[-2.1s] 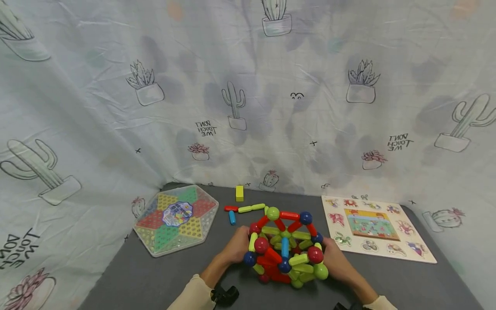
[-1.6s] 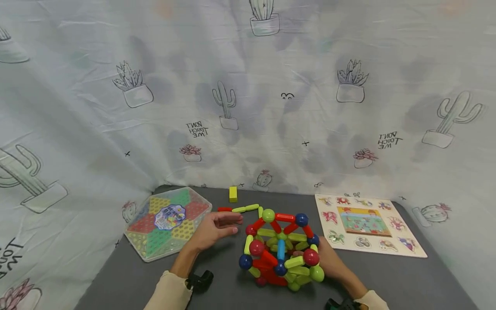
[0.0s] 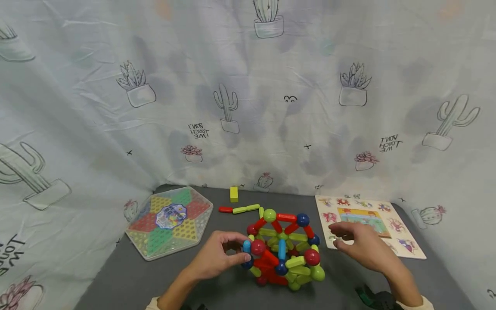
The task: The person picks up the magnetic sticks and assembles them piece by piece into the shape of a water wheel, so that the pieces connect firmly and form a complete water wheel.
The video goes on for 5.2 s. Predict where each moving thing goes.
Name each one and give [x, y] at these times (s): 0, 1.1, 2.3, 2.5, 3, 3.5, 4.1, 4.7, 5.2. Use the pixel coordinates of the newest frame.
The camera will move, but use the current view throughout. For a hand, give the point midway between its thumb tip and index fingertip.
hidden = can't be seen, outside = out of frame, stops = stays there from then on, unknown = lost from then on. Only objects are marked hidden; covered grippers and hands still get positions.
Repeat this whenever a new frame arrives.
blue magnetic stick: [247, 246] [256, 252] stops
lime green magnetic stick: [262, 212] [262, 212] [262, 212] [259, 211] [252, 208] [263, 226] [267, 229] stops
left hand: [249, 253] [259, 258] [260, 209] [262, 215] [251, 212] [260, 222] [267, 229] [237, 211] [245, 200]

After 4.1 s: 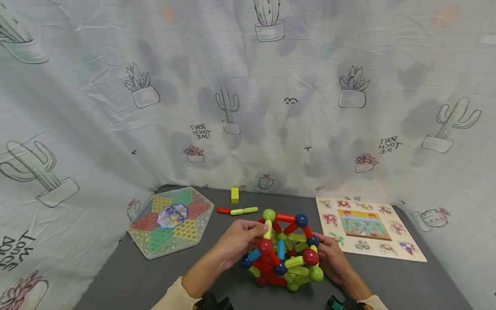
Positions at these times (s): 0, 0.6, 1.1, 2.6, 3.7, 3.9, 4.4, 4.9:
magnetic ball-and-stick water wheel: [281, 250] [281, 250] [281, 249] [281, 250] [266, 245] stops
blue magnetic stick: [254, 255] [254, 255] [254, 255] [254, 255] [238, 249] stops
lime green magnetic stick: [267, 229] [267, 230] [267, 230] [267, 230] [252, 224] stops
lime green magnetic stick: [251, 210] [251, 210] [251, 210] hidden hidden hidden [309, 240] [296, 256]
left hand: [267, 229] [238, 212] [245, 201] [256, 221] [240, 239] [230, 224] [298, 252] [289, 252]
right hand: [307, 242] [307, 242] [307, 242] [297, 230] [281, 234] [297, 235] [309, 239] [293, 255]

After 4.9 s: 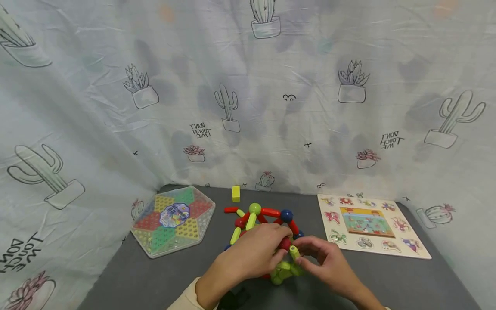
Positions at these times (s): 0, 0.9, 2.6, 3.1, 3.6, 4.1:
lime green magnetic stick: [295, 254] [294, 265] stops
lime green magnetic stick: [241, 213] [241, 213] [241, 213] [243, 216] [236, 203] [268, 238]
left hand: [288, 250] [256, 218] [237, 208] [242, 218] [237, 203] [271, 241]
right hand: [293, 253] [301, 246] [295, 258] stops

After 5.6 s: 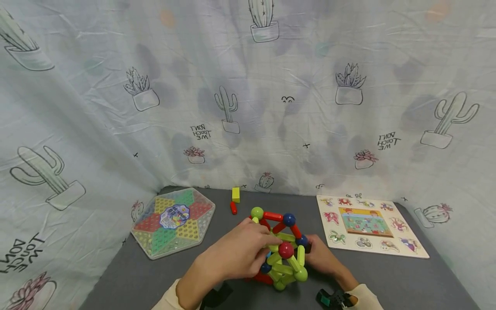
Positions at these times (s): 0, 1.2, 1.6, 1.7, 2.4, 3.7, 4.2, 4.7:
magnetic ball-and-stick water wheel: [268, 250] [268, 250] [268, 250] [268, 250] [267, 251] [267, 249] [257, 249] [257, 251]
blue magnetic stick: hidden hidden hidden hidden hidden [238, 251] [227, 253] [229, 259]
lime green magnetic stick: hidden hidden hidden hidden hidden [252, 227] [241, 228] [242, 231]
lime green magnetic stick: [294, 263] [294, 263] [294, 263] [294, 263] [294, 263] [293, 264] [282, 262] [285, 265]
lime green magnetic stick: hidden hidden hidden hidden hidden [266, 247] [256, 247] [258, 251]
right hand: [294, 258] [295, 259] [293, 253] [294, 250] [299, 282] [292, 258] [282, 257] [282, 259]

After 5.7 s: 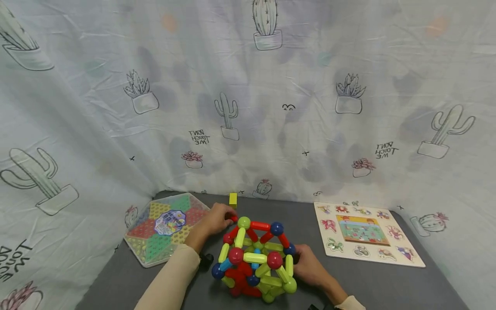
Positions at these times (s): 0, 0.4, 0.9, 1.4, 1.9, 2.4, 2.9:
red magnetic stick: [233, 217] [233, 201] [271, 229] [277, 239] stops
left hand: [233, 220] [232, 202] [270, 227] [277, 238] [278, 247] [275, 249] unknown
right hand: [281, 267] [280, 268] [280, 268] [282, 258] [276, 227] [277, 225] unknown

